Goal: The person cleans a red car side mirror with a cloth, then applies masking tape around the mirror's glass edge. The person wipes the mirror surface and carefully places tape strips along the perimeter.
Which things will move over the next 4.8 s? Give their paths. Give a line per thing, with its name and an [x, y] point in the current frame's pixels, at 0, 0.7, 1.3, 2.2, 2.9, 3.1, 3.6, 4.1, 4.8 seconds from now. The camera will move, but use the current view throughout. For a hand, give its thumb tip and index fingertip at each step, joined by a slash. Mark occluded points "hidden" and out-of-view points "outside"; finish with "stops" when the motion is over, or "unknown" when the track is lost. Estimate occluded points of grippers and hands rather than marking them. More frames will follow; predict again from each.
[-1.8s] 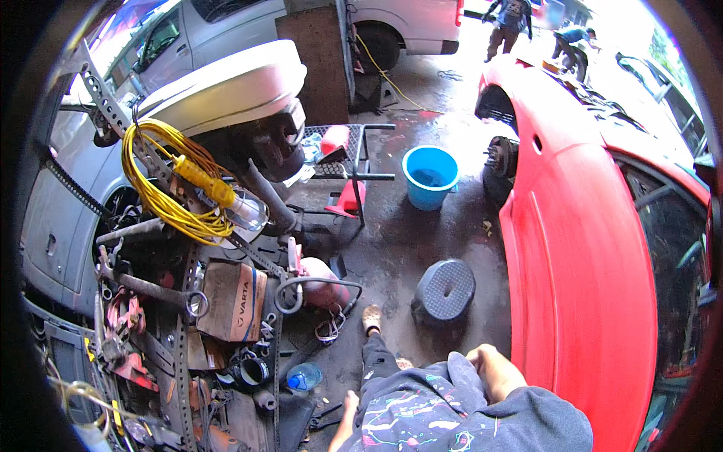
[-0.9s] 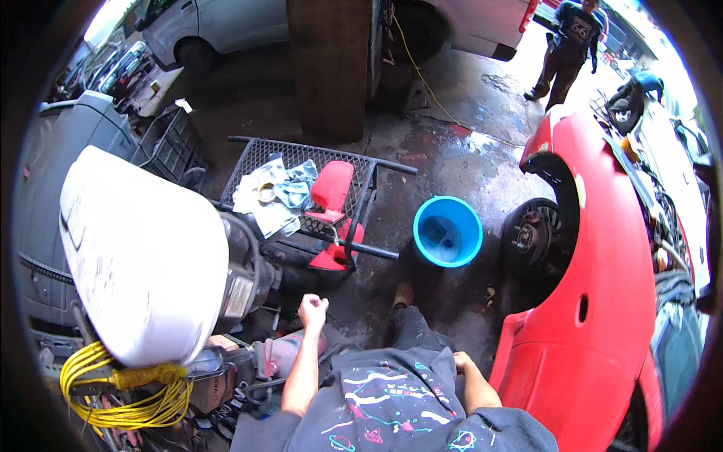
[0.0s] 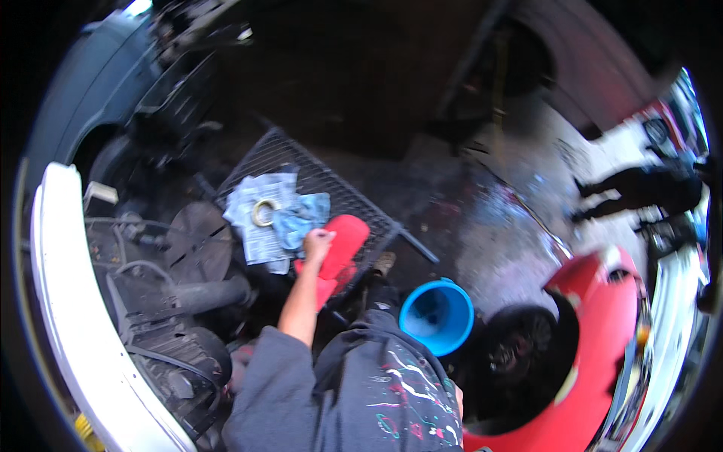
red car side mirror: [341, 243] [341, 243] [341, 243] [341, 243] [341, 243] [341, 243] [332, 249] [332, 251] [462, 205]
light blue cloth: [300, 219] [309, 220] [307, 138] [394, 230] [441, 194] [454, 186] [469, 210] [473, 212] [494, 190]
left hand: [332, 233]/[327, 237] [292, 225]/[289, 223] [290, 142]/[279, 131] [376, 268]/[366, 256] [354, 291]/[354, 291] [335, 287]/[340, 292] [314, 275]/[323, 272] [322, 279]/[331, 280] [355, 295]/[358, 252]
right hand: [446, 375]/[445, 375] [511, 360]/[509, 363] [332, 117]/[320, 112] [431, 201]/[422, 198] [434, 191]/[426, 200] [445, 198]/[436, 207] [463, 208]/[451, 215] [465, 207]/[453, 200] [477, 202]/[467, 189]

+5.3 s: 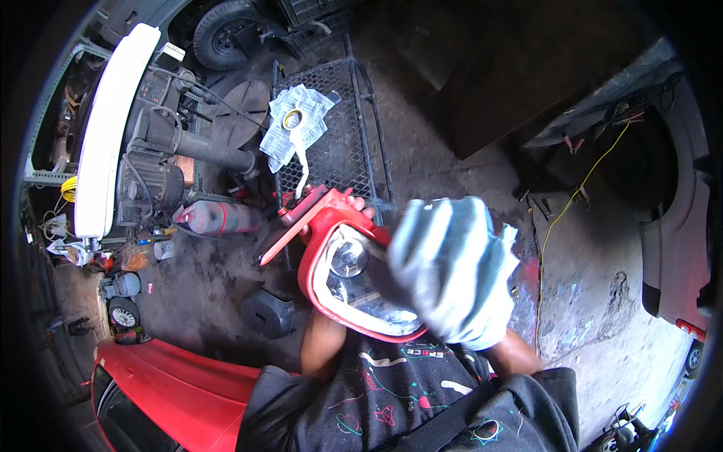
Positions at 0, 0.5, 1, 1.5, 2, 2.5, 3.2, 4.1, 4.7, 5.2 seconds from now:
red car side mirror: [352, 277] [361, 301] [386, 255] [303, 85] [224, 117] [244, 132] [248, 73] [285, 195] [302, 218] [313, 232]
light blue cloth: [454, 271] [455, 328] [445, 270] [506, 229] [359, 128] [298, 166] stops
masking tape strip: [364, 238] [364, 238] [364, 238] [364, 238] [364, 238] [364, 238] [364, 238] [364, 238] [354, 210] [330, 199]
left hand: [293, 227]/[347, 200] [312, 252]/[363, 233] [328, 216]/[380, 196] [307, 131]/[334, 115] [249, 177]/[261, 149] [261, 212]/[260, 187] [272, 168]/[261, 156] [328, 280]/[297, 258] unknown
right hand: [420, 281]/[413, 260] [445, 327]/[437, 309] [415, 287]/[411, 267] [492, 231]/[492, 219] [351, 146]/[346, 140] [265, 137]/[263, 135] [266, 119]/[263, 119] [273, 84]/[273, 89] [312, 165]/[309, 175] [247, 159]/[254, 161]

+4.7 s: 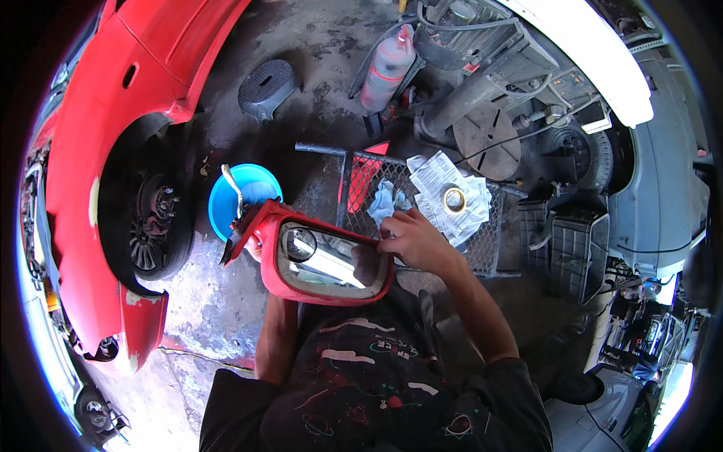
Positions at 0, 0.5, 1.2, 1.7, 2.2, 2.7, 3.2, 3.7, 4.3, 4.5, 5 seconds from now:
red car side mirror: [319, 257] [308, 246] [320, 255] [326, 262] [319, 265] [325, 265] [316, 277] [274, 290] [261, 278] [286, 266] [310, 257]
light blue cloth: [389, 203] [389, 203] [389, 203] [389, 203] [389, 203] [389, 203] [389, 203] [391, 236] [427, 222] [463, 221] [515, 261]
masking tape strip: [339, 235] [358, 235] [384, 213] stops
masking tape strip: [303, 286] [303, 286] [303, 286] [310, 290] [310, 292] [326, 217] [412, 203] [411, 187] stops
right hand: [391, 250]/[382, 243] [418, 245]/[412, 245] [379, 279]/[377, 275] [380, 287]/[375, 278] [374, 291]/[370, 283] [367, 212]/[364, 225] [418, 216]/[416, 211] [419, 252]/[424, 239] [446, 222]/[444, 215] [485, 224]/[480, 215] [479, 241]/[477, 221]

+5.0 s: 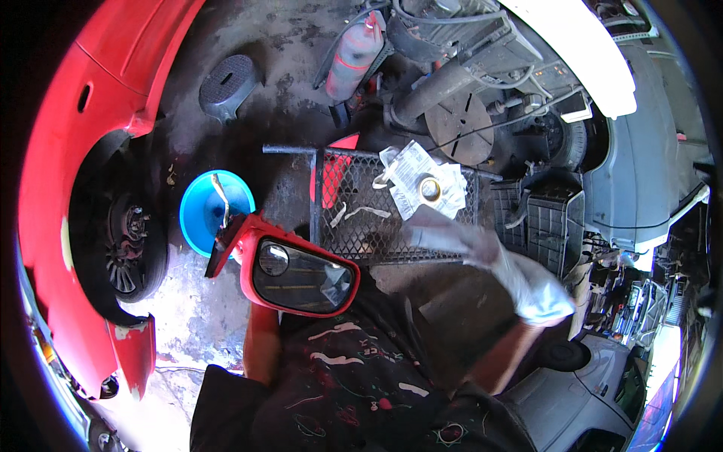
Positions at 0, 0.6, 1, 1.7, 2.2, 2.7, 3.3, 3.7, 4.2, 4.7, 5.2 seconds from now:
red car side mirror: [294, 272] [271, 270] hidden hidden hidden hidden hidden hidden hidden [294, 282] [279, 279]
light blue cloth: [503, 266] [416, 261] [318, 261] [377, 270] [365, 274] [400, 297] [348, 323] [416, 310] [336, 304] [432, 261] [382, 286]
left hand: [229, 242]/[259, 216] [201, 251]/[227, 222] unknown
right hand: [466, 246]/[462, 224] [397, 267]/[395, 248] [314, 280]/[297, 265] [366, 264]/[349, 248] [348, 278]/[329, 250] [390, 315]/[375, 292] [359, 350]/[323, 326] [413, 325]/[390, 308] [328, 335]/[315, 317] [402, 288]/[396, 248] [369, 319]/[346, 270]

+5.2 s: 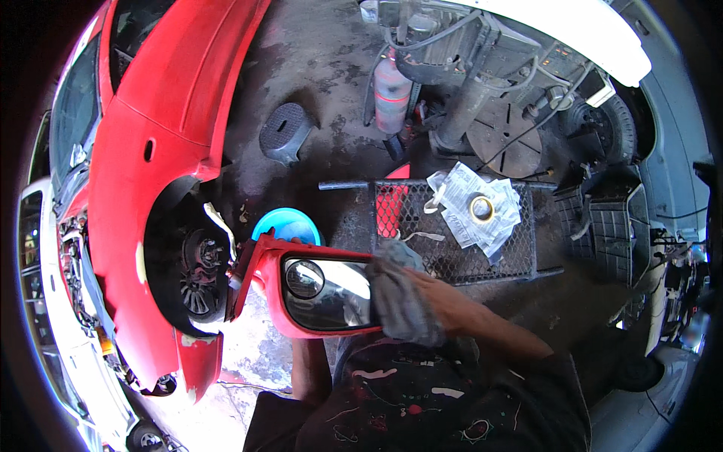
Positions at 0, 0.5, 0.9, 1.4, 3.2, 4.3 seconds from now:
red car side mirror: [316, 292] [321, 289] [312, 292] [288, 268] [266, 289] [285, 282]
light blue cloth: [401, 296] [387, 302] [361, 315] [326, 306] [336, 296] [314, 320]
left hand: [252, 282]/[276, 242] [268, 269]/[299, 235] [275, 266]/[306, 235] [269, 256]/[299, 229] [212, 267]/[229, 232] [227, 250]/[253, 231]
right hand: [395, 329]/[372, 283] [388, 349]/[360, 301] [366, 344]/[337, 288] [342, 336]/[302, 287] [348, 295]/[333, 271] [333, 337]/[321, 326]

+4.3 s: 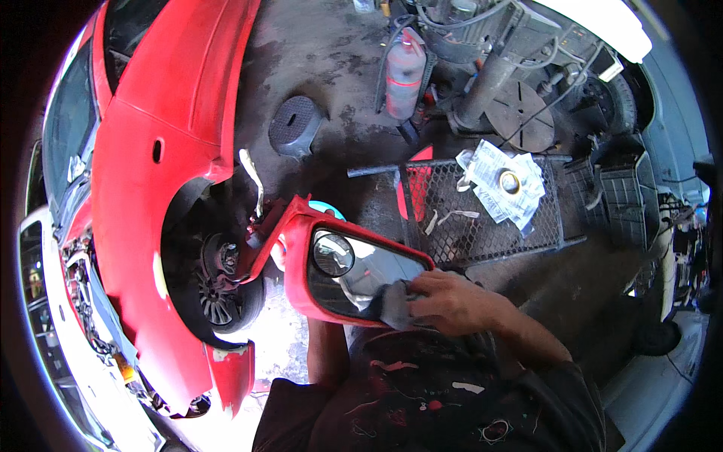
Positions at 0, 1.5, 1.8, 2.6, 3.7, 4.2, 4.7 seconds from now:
red car side mirror: [348, 271] [365, 286] [363, 294] [355, 303] [369, 313] [372, 306] [375, 305]
light blue cloth: [398, 305] [441, 317] [421, 312] [414, 319] [472, 301] [438, 312] [455, 318]
left hand: [275, 244]/[305, 218] [338, 244]/[355, 227] [312, 254]/[338, 229] [302, 283]/[324, 248] [282, 286]/[297, 265] [317, 260]/[321, 241] [309, 273]/[323, 264]
right hand: [421, 320]/[408, 310] [386, 261]/[402, 264] [425, 300]/[435, 298] [403, 337]/[385, 253] [471, 304]/[459, 272] [438, 321]/[410, 268] [444, 316]/[404, 275]

